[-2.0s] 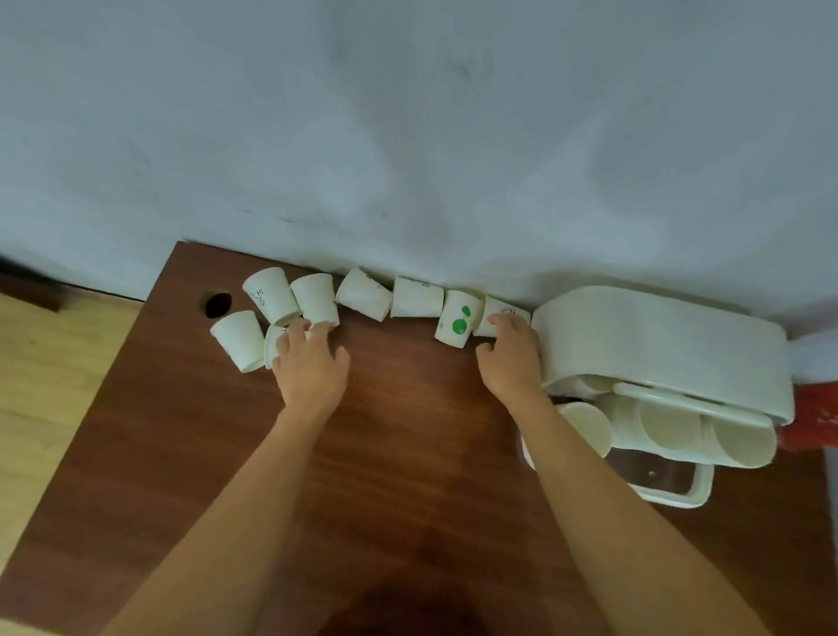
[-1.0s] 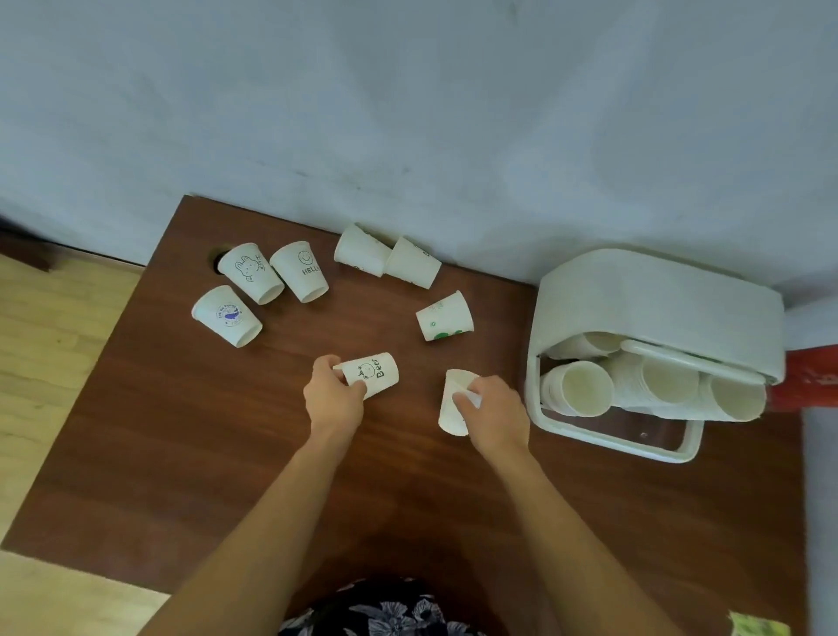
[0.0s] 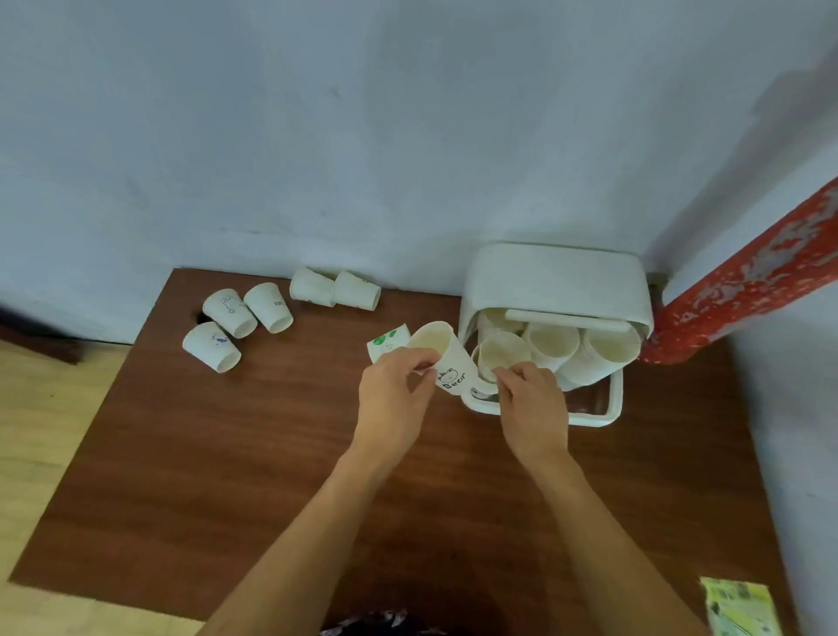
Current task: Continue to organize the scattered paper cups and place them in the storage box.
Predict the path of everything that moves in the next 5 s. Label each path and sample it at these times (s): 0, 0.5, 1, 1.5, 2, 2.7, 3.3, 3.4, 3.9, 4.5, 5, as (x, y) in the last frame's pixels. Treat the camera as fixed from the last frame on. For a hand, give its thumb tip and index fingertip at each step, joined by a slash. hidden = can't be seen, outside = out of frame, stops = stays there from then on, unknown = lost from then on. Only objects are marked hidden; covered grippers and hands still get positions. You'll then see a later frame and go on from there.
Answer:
paper cup with deer print: (444, 357) (481, 344) (492, 353) (494, 364) (499, 360) (499, 360) (499, 360) (499, 360) hidden hidden hidden
paper cup with blue logo: (212, 348) (212, 348) (212, 348) (212, 348) (212, 348) (221, 334) (268, 346) (286, 345) (385, 350) (470, 342) (491, 359)
paper cup with green print: (388, 344) (388, 344) (388, 344) (388, 344) (388, 344) (392, 338) (382, 365) (392, 366) (519, 353) (497, 363) hidden
left hand: (430, 369)/(438, 358) (475, 366)/(481, 355) (492, 369)/(498, 368) (494, 379)/(502, 384) (401, 366)/(404, 352) (224, 335)/(220, 323) (256, 352)/(257, 334) (271, 350)/(272, 335) (372, 358)/(377, 346) (466, 363)/(472, 353) (499, 374)/(505, 377)
right hand: (504, 385)/(497, 374) (510, 396)/(503, 376) (523, 404)/(515, 382) (520, 407)/(510, 388) (445, 396)/(439, 380) (375, 333)/(384, 317) (374, 353)/(377, 340) (382, 361)/(384, 348) (494, 370)/(494, 364) (502, 391)/(509, 367) (550, 407)/(551, 382)

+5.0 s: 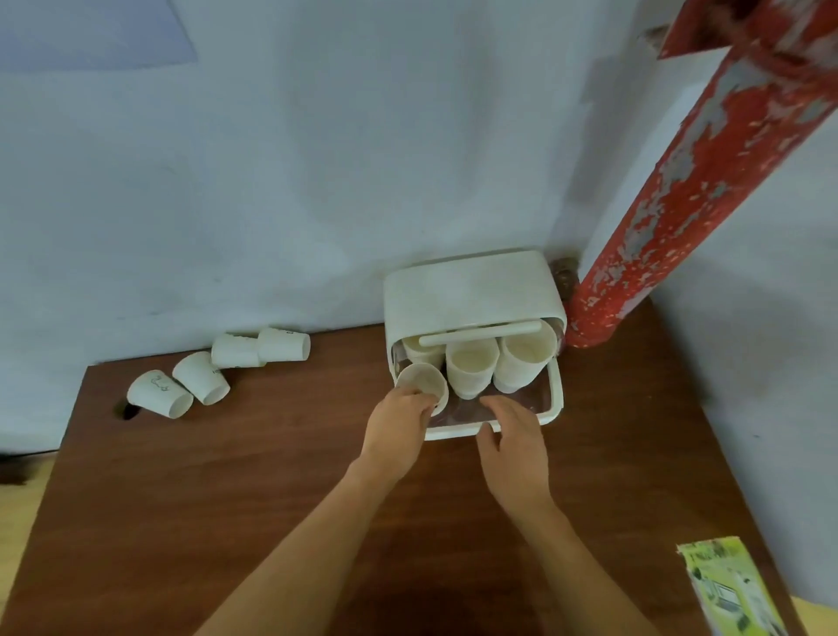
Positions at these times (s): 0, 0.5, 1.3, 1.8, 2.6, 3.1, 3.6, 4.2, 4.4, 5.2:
paper cup with rabbit drawing: (160, 393) (160, 393) (163, 392) (203, 409) (239, 430) (327, 406) (365, 393) (411, 378) (417, 383) (427, 392)
white paper cup: (284, 345) (284, 345) (269, 343) (271, 367) (339, 415) (424, 376) (425, 381) (432, 413) hidden hidden
left hand: (428, 404)/(437, 404) (360, 413)/(361, 398) (138, 401)/(122, 381) (176, 401)/(172, 379) (206, 442)/(213, 425) (310, 429)/(310, 406) (359, 412)/(358, 393) (408, 403)/(414, 390) (420, 405)/(428, 398) (241, 437)/(241, 425)
right hand: (486, 425)/(482, 398) (412, 426)/(410, 405) (254, 356)/(258, 332) (266, 378)/(268, 344) (344, 442)/(349, 435) (430, 402)/(434, 390) (421, 397)/(425, 400) (462, 421)/(456, 396) (477, 424)/(470, 400) (325, 430)/(318, 420)

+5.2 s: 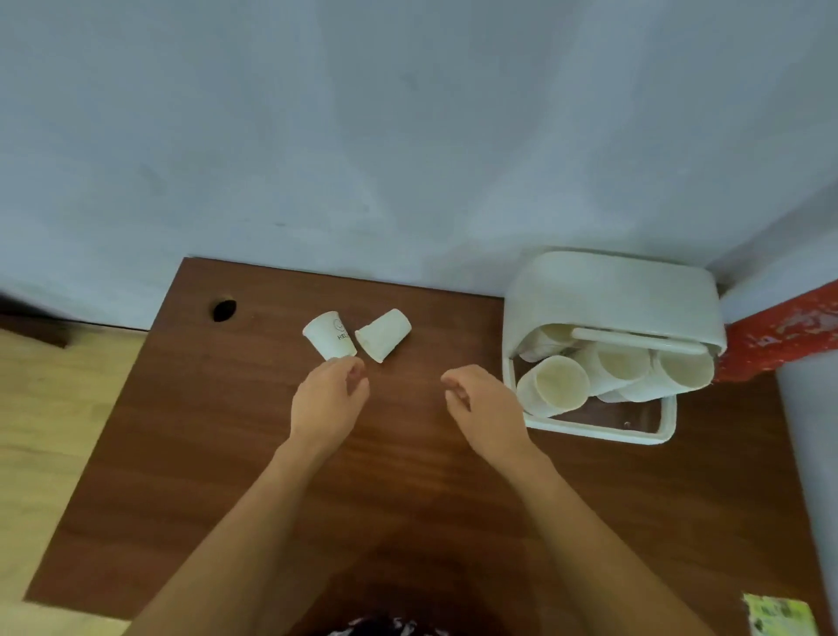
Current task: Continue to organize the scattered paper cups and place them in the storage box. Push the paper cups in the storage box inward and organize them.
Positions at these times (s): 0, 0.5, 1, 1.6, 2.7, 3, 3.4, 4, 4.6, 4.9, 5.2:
paper cup with hello smiley: (329, 337) (338, 341) (364, 368) (455, 363) (626, 397) (641, 392) (655, 370) (747, 404) stops
paper cup with percent sign: (384, 334) (395, 352) (419, 396) (571, 373) hidden hidden hidden hidden hidden hidden hidden
clear storage box lid with white handle: (639, 341) (639, 341) (639, 341) (639, 341) (639, 341) (639, 341) (639, 341) (626, 339) (621, 351) (627, 347) (626, 345)
left hand: (365, 376)/(362, 363) (321, 340)/(308, 310) (339, 365)/(341, 368) (443, 376)/(444, 370) (585, 398)/(563, 348) (601, 399)/(561, 360) (588, 370)/(555, 350) (577, 387)/(568, 327) (578, 395)/(576, 340) (583, 377)/(573, 336) (563, 372)/(573, 330)
right hand: (450, 392)/(442, 380) (390, 351)/(368, 322) (392, 404)/(403, 353) (553, 405)/(561, 406) (633, 415)/(645, 389) (648, 405)/(690, 384) (644, 395)/(702, 374) (643, 389)/(657, 347) (665, 388)/(662, 350) (668, 393)/(677, 347) (670, 382)/(678, 340)

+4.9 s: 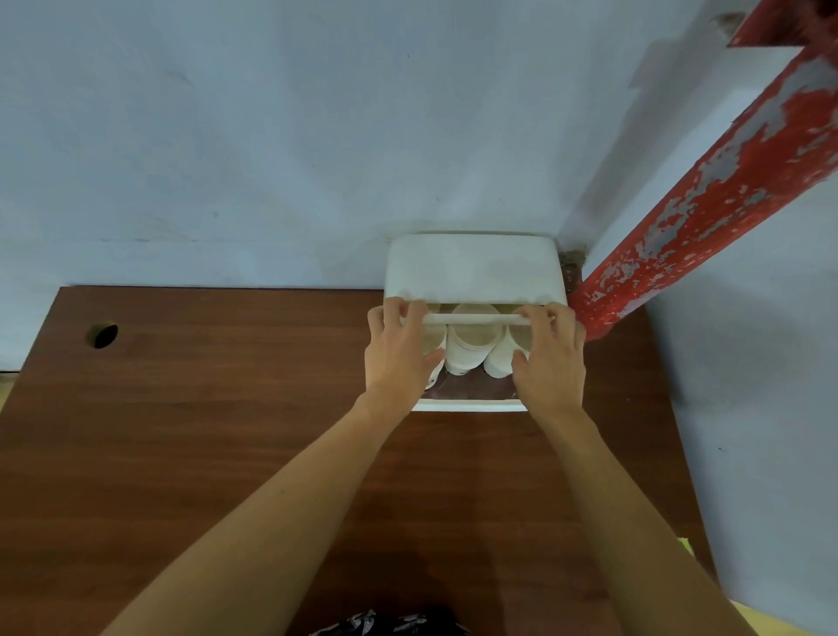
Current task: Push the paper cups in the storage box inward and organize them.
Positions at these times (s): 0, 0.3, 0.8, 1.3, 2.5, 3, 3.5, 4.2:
clear storage box lid with white handle: (474, 319) (474, 317) (474, 317) (475, 331) (472, 356) stops
left hand: (440, 353)/(423, 314) (421, 350)/(423, 309) (445, 351)/(423, 310) (426, 350)/(419, 333) (429, 389)/(418, 393) (424, 393)/(417, 400) (423, 402)/(424, 410) (421, 345)/(405, 333)
right hand: (520, 357)/(520, 313) (522, 348)/(523, 306) (521, 344)/(526, 311) (526, 351)/(529, 335) (503, 408)/(512, 393) (502, 400)/(503, 399) (507, 400)/(523, 402) (536, 347)/(559, 344)

